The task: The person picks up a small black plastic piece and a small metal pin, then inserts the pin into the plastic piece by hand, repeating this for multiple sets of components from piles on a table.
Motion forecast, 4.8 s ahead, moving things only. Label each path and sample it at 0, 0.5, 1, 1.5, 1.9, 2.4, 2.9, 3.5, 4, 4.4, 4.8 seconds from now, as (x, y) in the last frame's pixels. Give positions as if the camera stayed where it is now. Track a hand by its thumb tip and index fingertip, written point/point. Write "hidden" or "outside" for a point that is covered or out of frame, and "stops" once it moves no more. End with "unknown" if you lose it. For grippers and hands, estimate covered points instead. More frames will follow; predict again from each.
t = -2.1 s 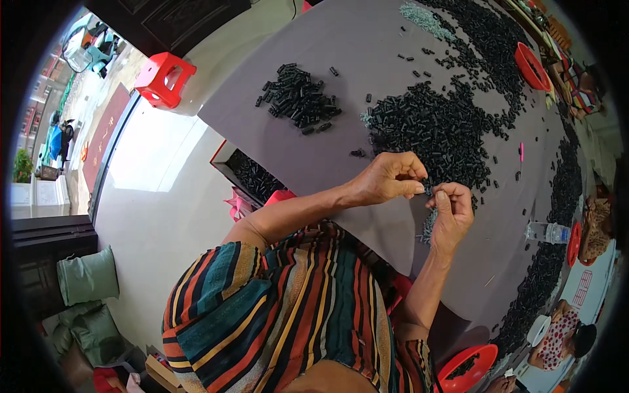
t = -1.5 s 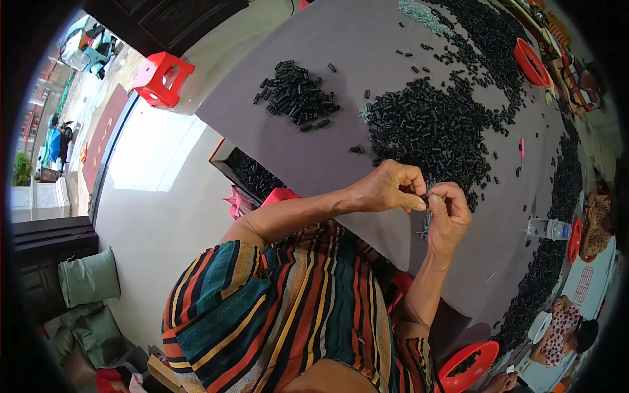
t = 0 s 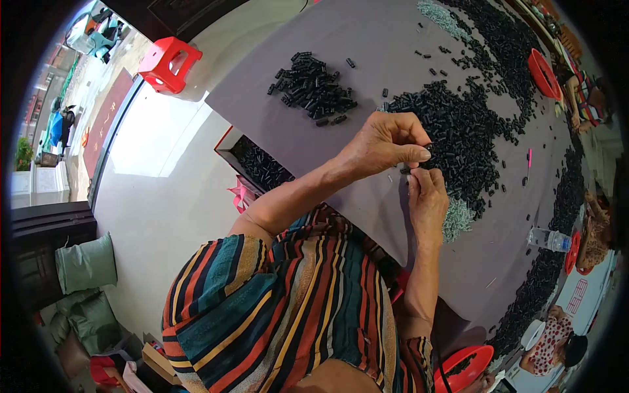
small black plastic piece: (429, 146) (430, 158) (438, 198) (438, 199) (437, 200) (440, 196) (434, 200) (426, 201) (393, 139) (364, 95) hidden
small black plastic cap: hidden hidden (448, 200) (443, 201) (442, 201) (443, 198) (436, 202) (409, 156) (385, 121) (366, 96) hidden
left hand: (427, 152)/(424, 145) (428, 163)/(427, 159) (431, 201)/(431, 195) (433, 203)/(429, 198) (433, 202)/(429, 199) (434, 196)/(431, 195) (427, 194)/(426, 193) (421, 196)/(418, 196) (420, 178)/(417, 177) (362, 96)/(356, 90) (347, 84)/(343, 80)
right hand: (413, 176)/(415, 172) (430, 172)/(429, 169) (453, 201)/(454, 192) (444, 200)/(449, 195) (442, 200)/(447, 197) (439, 198)/(448, 188) (414, 190)/(437, 203) (411, 188)/(425, 204) (425, 189)/(434, 199) (433, 194)/(435, 191) (425, 192)/(429, 189)

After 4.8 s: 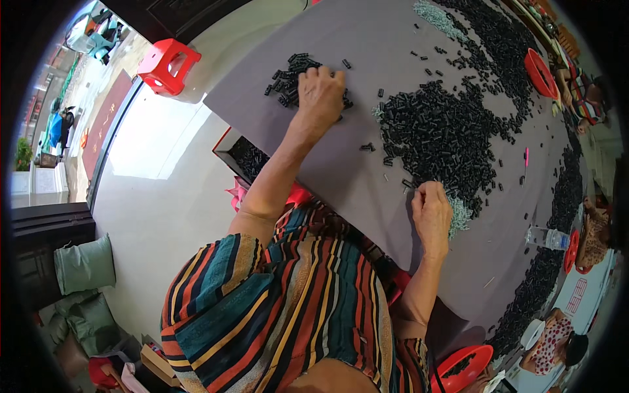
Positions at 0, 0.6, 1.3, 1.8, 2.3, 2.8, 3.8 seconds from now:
small black plastic piece: hidden hidden (431, 188) (431, 198) (435, 193) (438, 199) (414, 123)
small metal pin: hidden (439, 185) (449, 195) (435, 197) (437, 197) (444, 198) hidden
left hand: (343, 84)/(339, 81) (403, 185)/(406, 182) (426, 193)/(427, 187) (428, 201)/(426, 195) (432, 197)/(433, 187) (434, 201)/(435, 195) (414, 128)/(414, 124)
right hand: (422, 191)/(425, 189) (443, 187)/(444, 178) (456, 192)/(456, 190) (440, 196)/(444, 194) (435, 196)/(440, 194) (449, 198)/(451, 195) (416, 186)/(415, 183)

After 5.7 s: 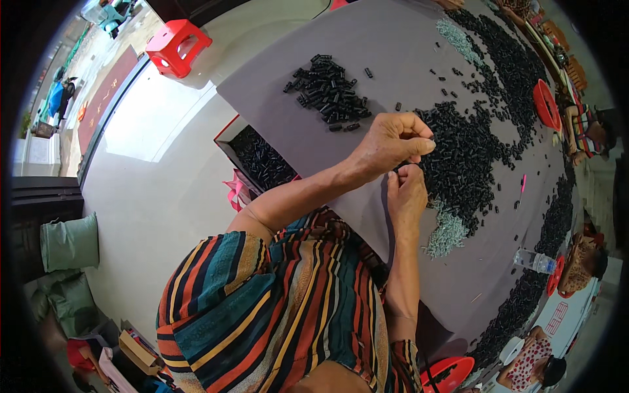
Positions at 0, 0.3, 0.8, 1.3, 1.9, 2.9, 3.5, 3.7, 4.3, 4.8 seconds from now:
small black plastic piece: (431, 139) (436, 161) (439, 203) (440, 212) (439, 215) (438, 218) (430, 212) (427, 210) (421, 203) (409, 206)
small black plastic cap: hidden hidden (447, 205) (446, 211) (445, 216) (443, 218) (434, 212) (429, 211) (423, 204) (411, 208)
left hand: (431, 143)/(429, 139) (434, 164)/(432, 162) (434, 204)/(432, 200) (435, 214)/(430, 207) (433, 219)/(431, 212) (432, 220)/(429, 213) (425, 214)/(425, 211) (422, 212)/(422, 208) (418, 202)/(416, 200) (408, 203)/(404, 200)
right hand: (393, 170)/(402, 172) (414, 178)/(420, 179) (452, 204)/(454, 199) (447, 211)/(453, 207) (445, 216)/(453, 213) (445, 217)/(452, 214) (437, 213)/(442, 212) (433, 211)/(437, 210) (410, 208)/(432, 205) (400, 203)/(417, 212)

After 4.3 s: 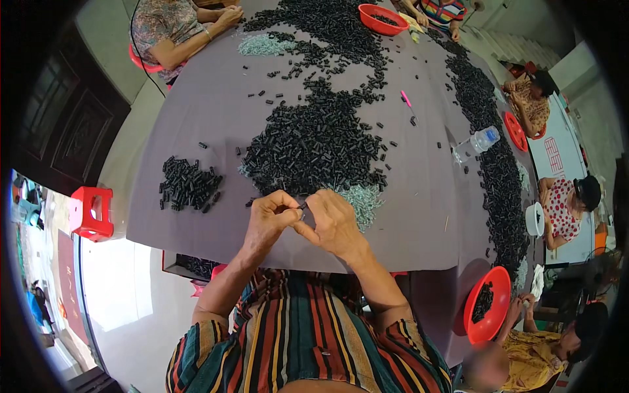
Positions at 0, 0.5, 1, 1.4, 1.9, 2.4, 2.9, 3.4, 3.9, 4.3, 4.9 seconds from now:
small black plastic piece: (301, 208) (300, 216) (260, 189) (233, 170) hidden hidden hidden hidden hidden hidden hidden
small black plastic cap: (304, 207) (303, 217) (263, 189) (234, 169) hidden hidden hidden hidden hidden hidden hidden
small black plastic piece: hidden hidden hidden hidden hidden (312, 193) (293, 184) (297, 184) (307, 193) (308, 196) (313, 197)
left hand: (298, 209)/(295, 209) (296, 216)/(293, 215) (292, 213)/(288, 214) (229, 170)/(225, 170) (212, 169)/(205, 168) (307, 197)/(304, 191) (296, 186)/(288, 190) (293, 186)/(296, 183) (303, 196)/(304, 189) (304, 199)/(303, 194) (310, 200)/(308, 196)
right hand: (297, 219)/(309, 203) (291, 220)/(309, 215) (287, 219)/(303, 215) (354, 185)/(351, 181) (326, 198)/(324, 192) (322, 194)/(322, 189) (320, 196)/(317, 192) (309, 212)/(305, 207) (323, 190)/(320, 184) (328, 191)/(327, 188) (322, 196)/(323, 192)

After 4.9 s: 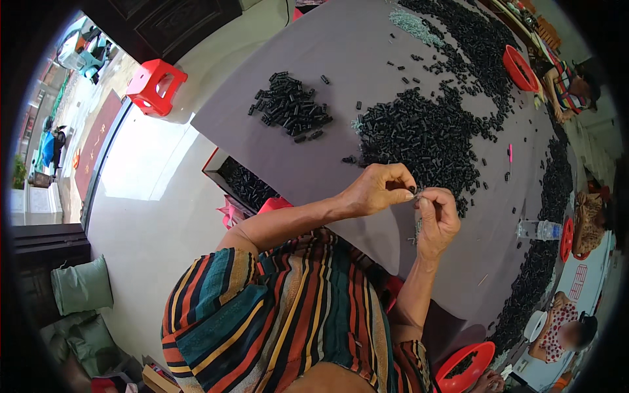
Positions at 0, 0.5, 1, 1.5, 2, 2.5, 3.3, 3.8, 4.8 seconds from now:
small black plastic piece: (413, 191) (413, 196) (411, 190) (411, 176) (410, 181) (414, 193) (417, 201) (415, 200) (416, 192)
small black plastic cap: hidden hidden hidden hidden (429, 193) (440, 202) (426, 201) (420, 199) (419, 192)
left hand: (409, 192)/(408, 187) (408, 199)/(410, 193) (405, 195)/(407, 189) (407, 177)/(409, 174) (408, 182)/(409, 179) (410, 195)/(411, 190) (411, 204)/(412, 199) (409, 202)/(410, 200) (409, 193)/(408, 194)
right hand: (423, 196)/(425, 193) (420, 196)/(423, 192) (420, 200)/(418, 190) (405, 193)/(406, 188) (429, 193)/(431, 182) (445, 203)/(441, 193) (428, 199)/(433, 194) (421, 199)/(425, 194) (420, 199)/(426, 185)

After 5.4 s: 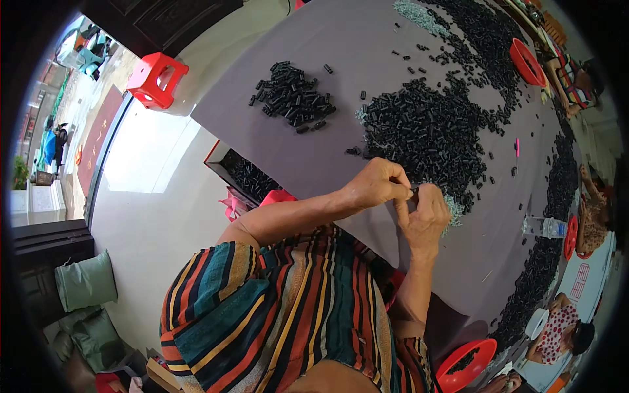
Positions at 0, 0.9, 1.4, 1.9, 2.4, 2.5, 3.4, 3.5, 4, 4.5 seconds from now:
small black plastic piece: hidden hidden hidden hidden hidden hidden (415, 176) (419, 180) (420, 194) (413, 163)
small metal pin: hidden hidden hidden hidden hidden hidden (435, 181) (432, 183) (425, 195) hidden
left hand: (409, 190)/(407, 191) (389, 153)/(386, 153) (320, 90)/(315, 87) (373, 135)/(373, 133) (382, 167)/(385, 164) (385, 163)/(389, 160) (411, 175)/(411, 171) (414, 178)/(415, 175) (415, 198)/(416, 192) (411, 168)/(411, 166)
right hand: (400, 187)/(419, 195) (425, 186)/(431, 185) (420, 183)/(423, 181) (416, 178)/(418, 171) (416, 182)/(415, 177) (417, 183)/(416, 178) (441, 179)/(441, 173) (441, 182)/(441, 176) (427, 195)/(430, 191) (433, 186)/(432, 179)

